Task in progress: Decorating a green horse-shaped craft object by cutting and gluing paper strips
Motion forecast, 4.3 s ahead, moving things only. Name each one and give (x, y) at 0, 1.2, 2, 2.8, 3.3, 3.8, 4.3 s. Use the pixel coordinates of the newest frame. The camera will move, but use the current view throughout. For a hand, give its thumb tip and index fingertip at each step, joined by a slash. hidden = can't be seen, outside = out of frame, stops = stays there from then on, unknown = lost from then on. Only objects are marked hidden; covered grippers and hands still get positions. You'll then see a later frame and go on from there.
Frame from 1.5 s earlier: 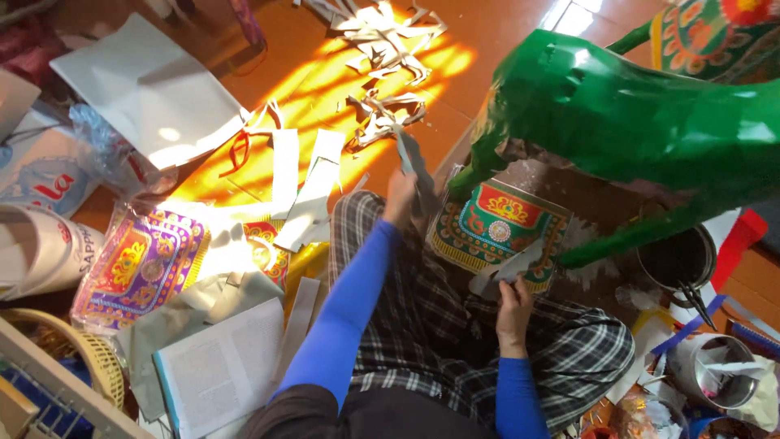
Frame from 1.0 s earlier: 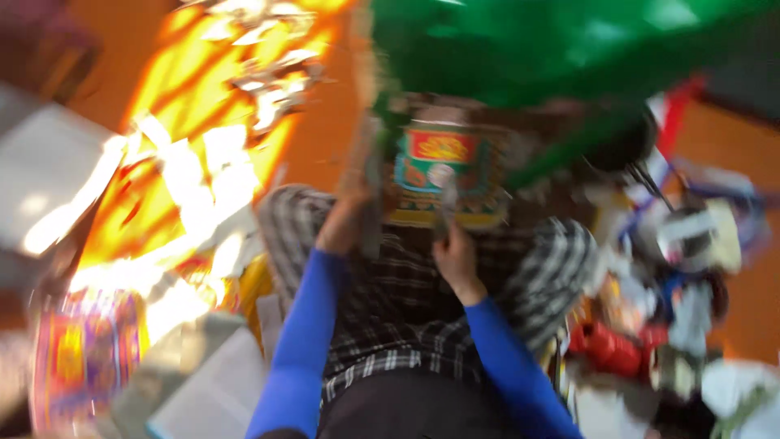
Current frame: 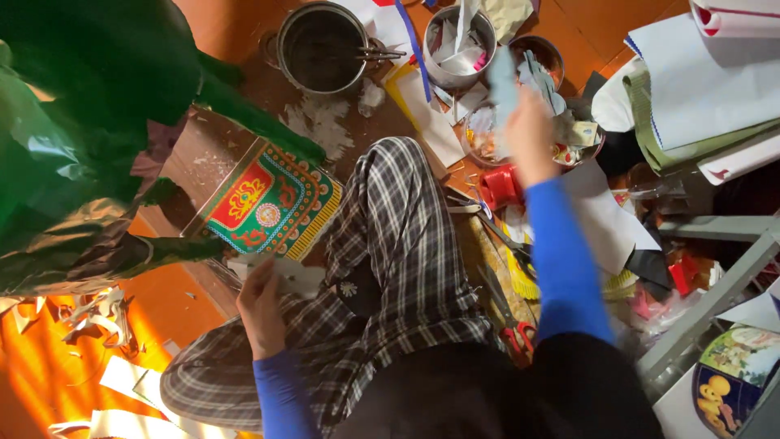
pale blue scalloped paper cutout: (283, 274) (290, 216) (292, 212) (299, 221) (307, 249) (285, 296) (217, 250)
stack of pale blue scalloped cutouts: (503, 83) (569, 110) stops
green and red paper saddle panel: (269, 210) (269, 210) (269, 210) (269, 210) (310, 259) (275, 307) (211, 248)
left hand: (275, 276)/(271, 260) (277, 216)/(268, 203) (291, 210)/(275, 195) (235, 296)/(231, 288) (238, 265)/(232, 260) (171, 347)/(183, 338) (52, 335)/(82, 329)
right hand: (513, 112)/(512, 106) (308, 230)/(309, 209) (325, 271)/(334, 266) (300, 278)/(300, 271) (291, 349)/(281, 346) (306, 247)/(290, 236) (237, 158)/(256, 167)

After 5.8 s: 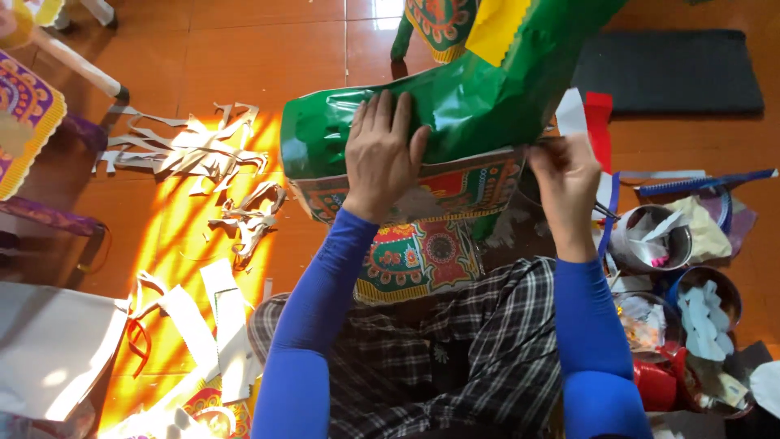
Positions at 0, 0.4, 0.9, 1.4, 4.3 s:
pale blue scalloped paper cutout: (414, 202) (414, 203) (426, 199) (431, 168) (431, 168)
green and red paper saddle panel: (420, 195) (417, 196) (426, 192) (419, 183) (420, 158)
left hand: (427, 126)/(400, 92) (428, 126)/(405, 89) (444, 119)/(417, 71) (343, 194)/(323, 162) (226, 312)/(217, 309)
right hand: (527, 155)/(541, 151) (504, 153)/(584, 78) (521, 143)/(592, 62) (465, 161)/(449, 158) unknown

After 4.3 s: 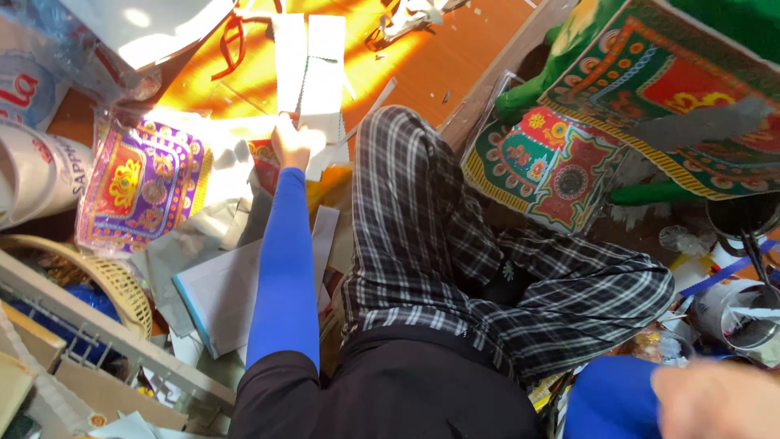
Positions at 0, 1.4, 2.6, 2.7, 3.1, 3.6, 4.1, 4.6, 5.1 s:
white paper tassel strip: hidden hidden (560, 229) (596, 267) outside outside outside hidden hidden
left hand: (305, 126)/(298, 117) (393, 115)/(383, 113) (324, 138)/(321, 136) (322, 152)/(314, 153) (500, 73)/(513, 30) unknown

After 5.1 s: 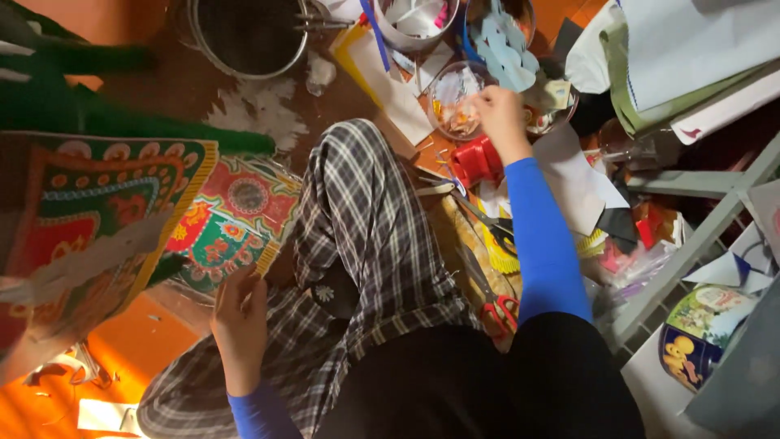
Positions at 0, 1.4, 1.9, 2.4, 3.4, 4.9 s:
colorful flame-shaped paper ornament: hidden (304, 205) (265, 42) (263, 53) outside hidden
left hand: (261, 288)/(253, 268) (302, 215)/(255, 197) (283, 228)/(270, 213) (282, 232)/(282, 220) outside unknown
right hand: (475, 100)/(476, 100) (315, 215)/(312, 193) (269, 46)/(270, 49) (270, 65)/(265, 62) (153, 128)/(75, 32) unknown

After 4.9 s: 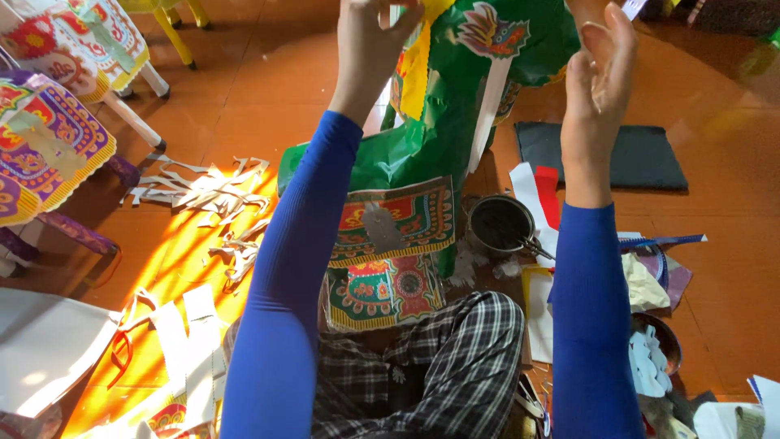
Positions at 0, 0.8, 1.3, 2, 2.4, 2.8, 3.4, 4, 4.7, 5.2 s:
left hand: (422, 6)/outside (234, 295)/(233, 292) (355, 315)/(353, 310) (357, 320)/(354, 313) (358, 320)/(357, 313) (357, 322)/(356, 316) (357, 330)/(357, 323) (354, 323)/(350, 314) (343, 312)/(337, 310) (343, 317)/(345, 316)
right hand: (578, 61)/(610, 10) (467, 300)/(468, 302) (552, 384)/(554, 383) outside outside outside outside outside (397, 342)/(400, 330) (365, 318)/(363, 314)

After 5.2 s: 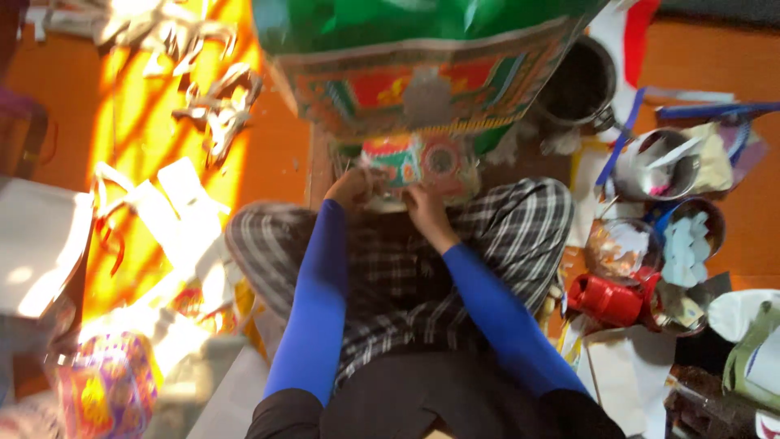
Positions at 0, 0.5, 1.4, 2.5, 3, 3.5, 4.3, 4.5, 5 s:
plastic pack of patterned paper sheets: (414, 168) (400, 180) (408, 166) (406, 164) (408, 159) (407, 151) (402, 157) stops
left hand: (370, 191)/(370, 189) (400, 177)/(402, 169) (416, 165)/(413, 171) (406, 166)/(408, 164) (389, 168)/(386, 163) (371, 158)/(371, 162) (370, 178)/(371, 176) (381, 171)/(376, 176) (373, 165)/(366, 175)
right hand: (402, 198)/(399, 192) (419, 189)/(428, 174) (422, 188)/(429, 164) (413, 186)/(414, 158) (409, 179)/(407, 155) (392, 174)/(395, 149) (392, 187)/(394, 170) (390, 194)/(387, 175) (390, 194)/(389, 176)

